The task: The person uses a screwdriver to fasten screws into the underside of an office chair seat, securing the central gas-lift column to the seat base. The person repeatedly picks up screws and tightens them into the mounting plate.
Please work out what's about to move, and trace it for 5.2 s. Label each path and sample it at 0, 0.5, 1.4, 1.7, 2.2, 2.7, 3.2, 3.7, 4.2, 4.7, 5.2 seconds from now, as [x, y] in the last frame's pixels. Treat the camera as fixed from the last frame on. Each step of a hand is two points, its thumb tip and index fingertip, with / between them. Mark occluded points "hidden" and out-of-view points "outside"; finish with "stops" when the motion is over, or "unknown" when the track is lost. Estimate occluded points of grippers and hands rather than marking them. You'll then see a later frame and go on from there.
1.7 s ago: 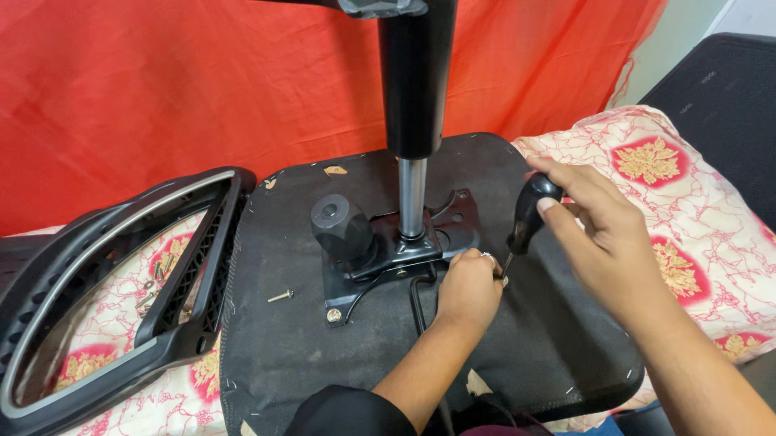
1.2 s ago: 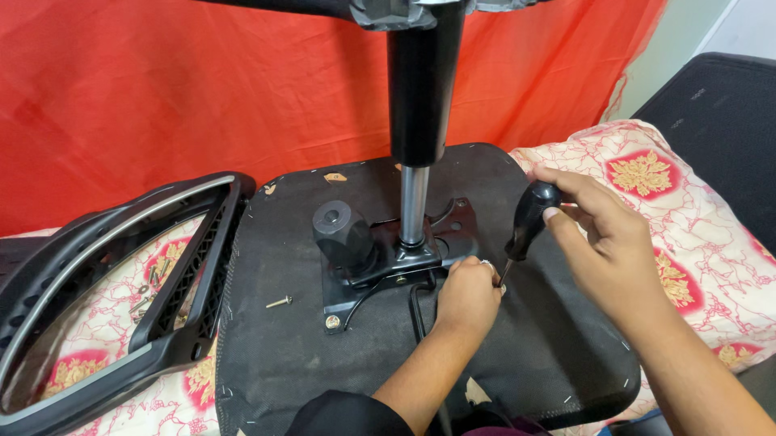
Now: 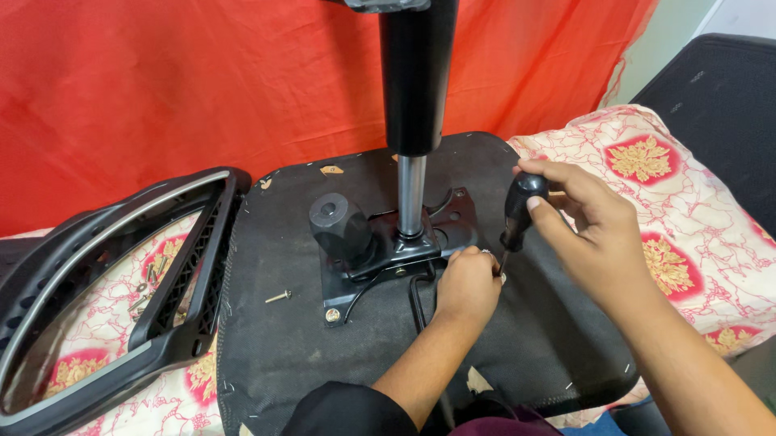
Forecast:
right hand: [531, 204]/[524, 165] [542, 208]/[534, 165] [530, 208]/[546, 174] [535, 224]/[526, 185] [520, 209]/[534, 177] [527, 209]/[544, 171] [524, 214]/[542, 172] [537, 216]/[554, 174] [542, 219]/[555, 173] [519, 209]/[530, 170] [507, 212]/[522, 176]

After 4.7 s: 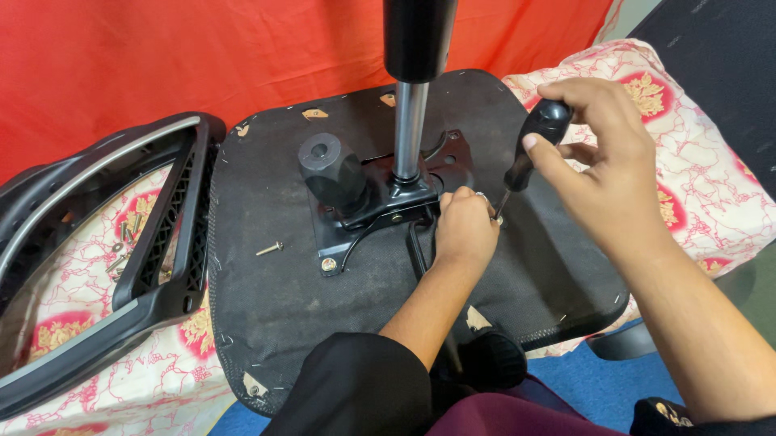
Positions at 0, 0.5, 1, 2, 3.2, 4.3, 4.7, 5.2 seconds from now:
black-handled screwdriver: [524, 163] [524, 165] [527, 162] [534, 165] [533, 162] [539, 155] [535, 150] [532, 150]
right hand: [530, 139]/[545, 93] [516, 142]/[535, 100] [536, 134]/[540, 94] [545, 152]/[560, 100] [543, 137]/[555, 93] [548, 118]/[572, 85] [544, 118]/[572, 76] [536, 114]/[554, 80]

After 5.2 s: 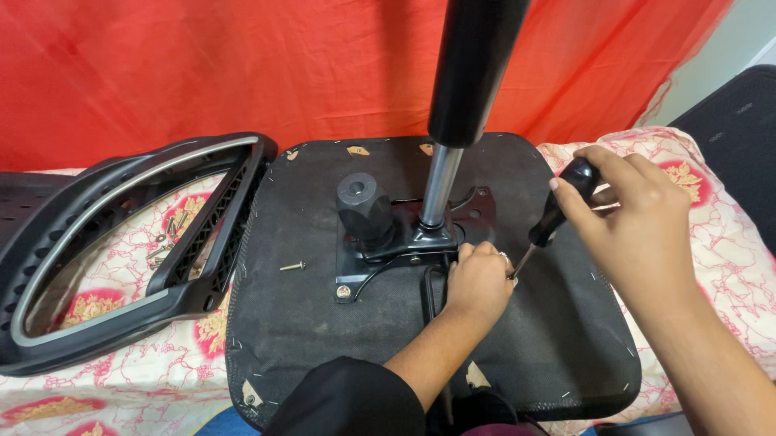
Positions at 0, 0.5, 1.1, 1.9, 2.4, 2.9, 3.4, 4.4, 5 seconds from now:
right hand: [558, 187]/[579, 160] [558, 185]/[583, 144] [542, 206]/[542, 160] [556, 200]/[570, 161] [576, 191]/[581, 150] [555, 205]/[582, 180] [564, 212]/[556, 164] [559, 204]/[578, 168] [558, 200]/[565, 164]

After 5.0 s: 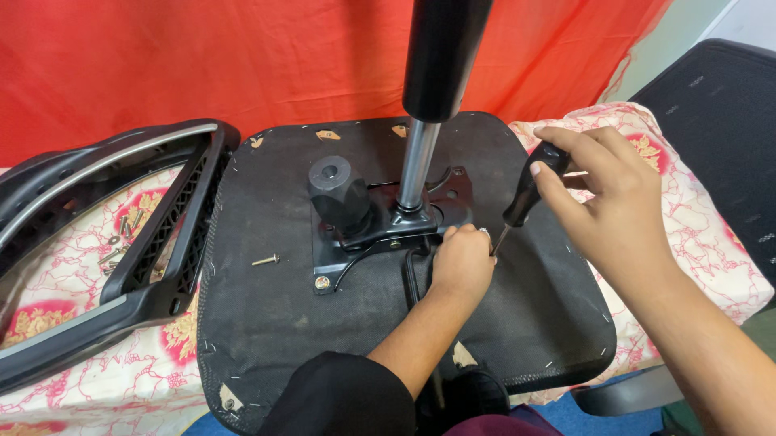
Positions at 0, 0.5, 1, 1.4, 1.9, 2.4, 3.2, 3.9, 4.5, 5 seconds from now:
black-handled screwdriver: [524, 199] [526, 197] [528, 201] [524, 203] [525, 205] [534, 202] [525, 202] [520, 204] [494, 185] [393, 200]
left hand: [493, 261]/[486, 255] [493, 260]/[486, 253] [493, 259]/[484, 253] [493, 259]/[485, 252] [492, 260]/[485, 253] [493, 259]/[489, 252] [490, 258]/[487, 254] [493, 276]/[485, 266] [331, 256]/[329, 254] [74, 269]/[72, 273]
right hand: [535, 170]/[540, 133] [544, 170]/[550, 123] [530, 173]/[567, 148] [525, 176]/[536, 137] [531, 173]/[545, 144] [553, 182]/[572, 134] [533, 187]/[560, 148] [531, 189]/[546, 146] [508, 150]/[535, 119] [416, 154]/[432, 115]

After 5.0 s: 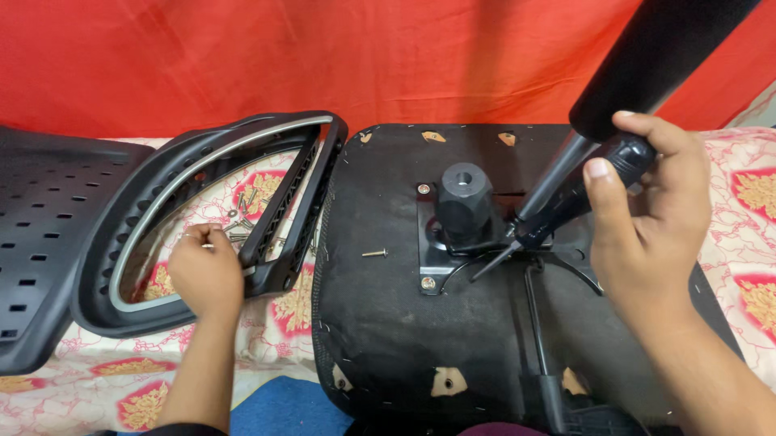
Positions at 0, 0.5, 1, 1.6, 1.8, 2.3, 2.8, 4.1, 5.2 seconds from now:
black-handled screwdriver: [558, 212] [456, 239] [436, 243] [431, 246] [434, 248] [456, 260] [493, 287] [744, 340] [651, 244]
silver screw with washer: hidden hidden hidden [257, 240] [253, 228] [331, 186] [464, 181] [718, 248] [606, 176]
left hand: [217, 230]/[213, 233] [244, 241]/[244, 238] [255, 236]/[257, 229] [261, 251]/[269, 238] [260, 236]/[260, 225] [339, 199]/[337, 174] [469, 203]/[468, 165] [714, 242]/[710, 217] [617, 256]/[600, 233]
right hand: [597, 169]/[626, 130] [483, 199]/[485, 164] [460, 209]/[464, 175] [451, 213]/[458, 181] [459, 216]/[465, 183] [479, 186]/[491, 175] [475, 190]/[474, 189] [718, 227]/[710, 232] [614, 173]/[609, 174]

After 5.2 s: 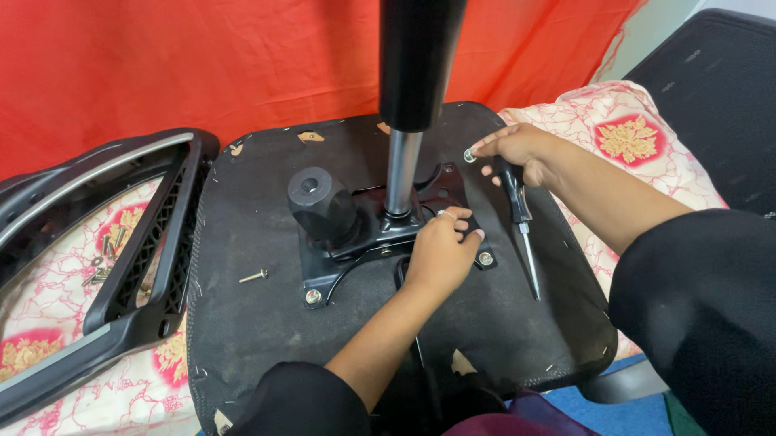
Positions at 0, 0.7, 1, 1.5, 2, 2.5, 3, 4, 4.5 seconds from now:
black-handled screwdriver: [519, 212] [500, 208] [501, 210] [499, 207] [509, 125] [510, 108] [491, 93] [475, 92] [475, 94]
silver screw with washer: [469, 155] [453, 164] stops
left hand: [480, 234]/[466, 214] [482, 233]/[471, 221] [479, 230]/[471, 219] [472, 196]/[470, 198] [450, 164]/[442, 153] [443, 163]/[444, 160] stops
right hand: [476, 151]/[473, 153] [451, 159]/[451, 162] [455, 164]/[454, 163] [451, 156]/[456, 161] [513, 60]/[513, 51] [511, 78]/[521, 37] [491, 63]/[506, 24] [473, 72]/[473, 22] [478, 62]/[473, 20]

